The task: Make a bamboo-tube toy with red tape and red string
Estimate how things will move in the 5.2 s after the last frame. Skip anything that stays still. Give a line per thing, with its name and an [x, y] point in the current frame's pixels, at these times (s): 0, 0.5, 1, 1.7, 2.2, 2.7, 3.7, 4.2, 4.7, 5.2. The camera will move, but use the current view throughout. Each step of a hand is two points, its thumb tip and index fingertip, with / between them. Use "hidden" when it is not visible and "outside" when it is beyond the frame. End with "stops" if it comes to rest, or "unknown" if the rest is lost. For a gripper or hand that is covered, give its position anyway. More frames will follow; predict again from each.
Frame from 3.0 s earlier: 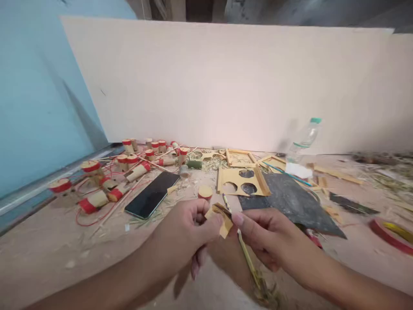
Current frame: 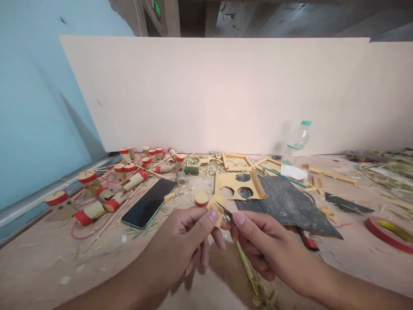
small yellow wood-grain cutout: [217, 209] [211, 209] [214, 211] [215, 212] [215, 213] [215, 213] [212, 219] [219, 233] stops
small pink-handled scissors: [232, 216] [230, 221] [231, 219] [231, 220] [231, 221] [232, 222] [234, 226] [233, 230] stops
left hand: [220, 209]/[222, 245] [222, 214]/[219, 255] [225, 217]/[224, 258] [226, 217]/[225, 262] [224, 217]/[219, 265] [224, 218]/[215, 266] [220, 227]/[196, 271] [230, 240]/[201, 283] [227, 242]/[197, 284] [230, 243]/[205, 297]
right hand: [230, 209]/[235, 242] [229, 214]/[236, 249] [229, 216]/[235, 253] [230, 216]/[239, 251] [231, 216]/[243, 252] [231, 216]/[246, 253] [234, 219]/[245, 264] [231, 220]/[242, 267] [233, 225]/[247, 273] [233, 222]/[245, 270]

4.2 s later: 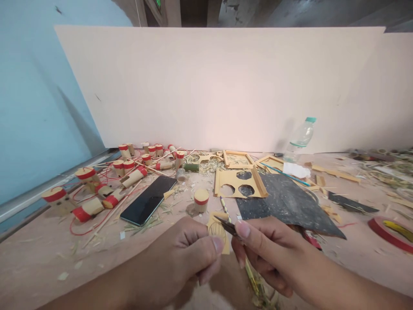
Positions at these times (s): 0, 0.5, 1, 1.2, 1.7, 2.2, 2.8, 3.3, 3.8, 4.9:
small yellow wood-grain cutout: [218, 232] [218, 233] [220, 232] [220, 232] [218, 236] [216, 241] [216, 244] [216, 245] [215, 248] [225, 272]
small pink-handled scissors: [233, 229] [233, 233] [234, 231] [234, 230] [234, 233] [234, 237] [234, 239] [233, 239] [234, 243] [246, 237]
left hand: [230, 240]/[200, 283] [227, 242]/[195, 284] [229, 243]/[203, 297] [232, 241]/[204, 296] [229, 244]/[196, 292] [228, 251]/[189, 294] [221, 254]/[181, 294] [224, 256]/[182, 296] [223, 262]/[179, 292] [247, 288]/[189, 301]
right hand: [232, 219]/[241, 266] [234, 224]/[246, 273] [234, 221]/[245, 270] [234, 220]/[246, 269] [233, 225]/[252, 274] [235, 228]/[248, 279] [230, 239]/[255, 282] [228, 239]/[260, 284] [228, 243]/[267, 282] [219, 270]/[231, 264]

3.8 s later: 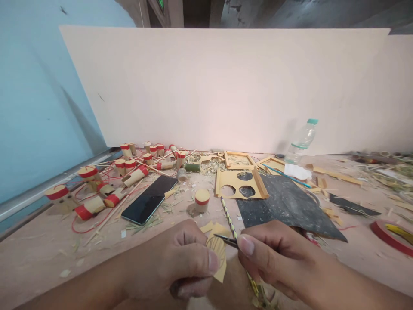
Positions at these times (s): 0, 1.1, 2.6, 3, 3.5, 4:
small yellow wood-grain cutout: [216, 249] [225, 273] [222, 223] stops
small pink-handled scissors: [235, 244] [247, 238] [240, 220] stops
left hand: [224, 263]/[179, 292] [247, 289]/[189, 301] [228, 220]/[220, 261] [228, 219]/[229, 259] [228, 219]/[228, 260] [229, 218]/[234, 258]
right hand: [229, 244]/[267, 283] [219, 271]/[231, 265] [242, 213]/[243, 254] [238, 214]/[249, 255] [239, 217]/[251, 258] [238, 215]/[248, 257]

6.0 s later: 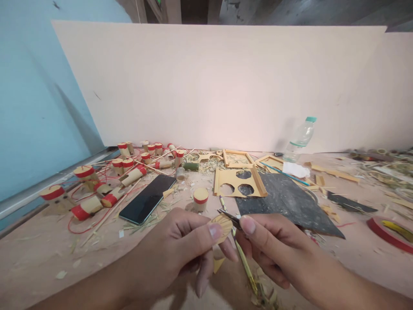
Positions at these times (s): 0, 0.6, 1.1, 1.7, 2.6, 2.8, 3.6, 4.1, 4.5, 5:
small yellow wood-grain cutout: [222, 226] [222, 227] [221, 227] [220, 228] [217, 233] [217, 234] [222, 238] [229, 263] [229, 266] [224, 243]
small pink-handled scissors: [237, 222] [238, 223] [237, 225] [237, 226] [235, 231] [235, 232] [249, 218] [250, 227] [250, 227] [248, 223]
left hand: [229, 222]/[235, 266] [229, 223]/[233, 267] [227, 225]/[218, 273] [226, 220]/[216, 272] [225, 228]/[194, 272] [225, 228]/[192, 273] [235, 237]/[203, 277] [246, 258]/[202, 307] [247, 266]/[199, 307] [234, 228]/[225, 242]
right hand: [237, 216]/[252, 261] [236, 217]/[254, 262] [238, 218]/[257, 262] [236, 221]/[257, 265] [234, 230]/[266, 264] [233, 227]/[256, 269] [229, 232]/[247, 250] [226, 258]/[248, 265] [226, 267]/[244, 266] [224, 259]/[245, 255]

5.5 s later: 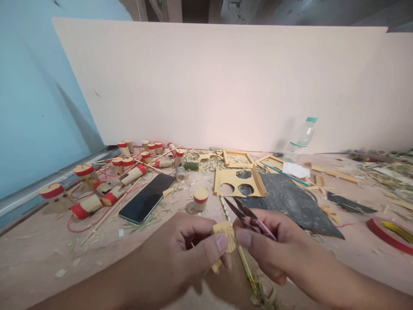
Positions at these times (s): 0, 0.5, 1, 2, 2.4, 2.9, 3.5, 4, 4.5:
small yellow wood-grain cutout: [225, 236] [222, 226] [222, 226] [222, 226] [221, 228] [220, 230] [230, 258] [226, 228] [221, 217]
small pink-handled scissors: [248, 219] [239, 219] [236, 221] [236, 223] [235, 225] [234, 226] [248, 227] [242, 208] [237, 220]
left hand: [233, 238]/[224, 275] [229, 223]/[226, 258] [229, 224]/[229, 261] [230, 226]/[224, 264] [230, 229]/[219, 272] [229, 234]/[210, 272] [239, 267]/[223, 292] [228, 229]/[222, 263] [229, 220]/[229, 253]
right hand: [229, 234]/[244, 252] [239, 215]/[241, 258] [236, 220]/[237, 260] [235, 219]/[240, 261] [234, 221]/[250, 262] [234, 223]/[253, 266] [219, 253]/[247, 257] [238, 209]/[247, 241] [235, 216]/[243, 256]

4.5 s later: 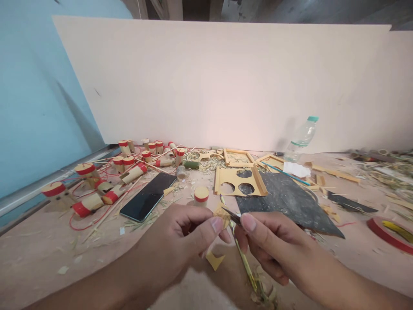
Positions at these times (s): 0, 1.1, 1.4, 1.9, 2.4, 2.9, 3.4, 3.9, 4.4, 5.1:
small yellow wood-grain cutout: [221, 216] [221, 224] [221, 224] [220, 224] [217, 227] [217, 234] [217, 238] stops
small pink-handled scissors: [237, 219] [235, 223] [235, 223] [234, 223] [234, 228] [235, 236] [235, 239] [237, 236] [236, 239] [236, 239]
left hand: [230, 219]/[229, 252] [230, 231]/[233, 263] [232, 231]/[232, 265] [230, 231]/[231, 266] [226, 238]/[211, 275] [231, 244]/[197, 287] [231, 248]/[193, 285] [230, 250]/[194, 290] [230, 249]/[195, 293] [230, 246]/[193, 290]
right hand: [236, 214]/[243, 255] [236, 218]/[240, 261] [236, 218]/[243, 261] [238, 219]/[242, 261] [233, 223]/[246, 268] [234, 228]/[250, 278] [235, 237]/[255, 289] [235, 231]/[253, 282] [233, 240]/[256, 287] [232, 239]/[263, 283]

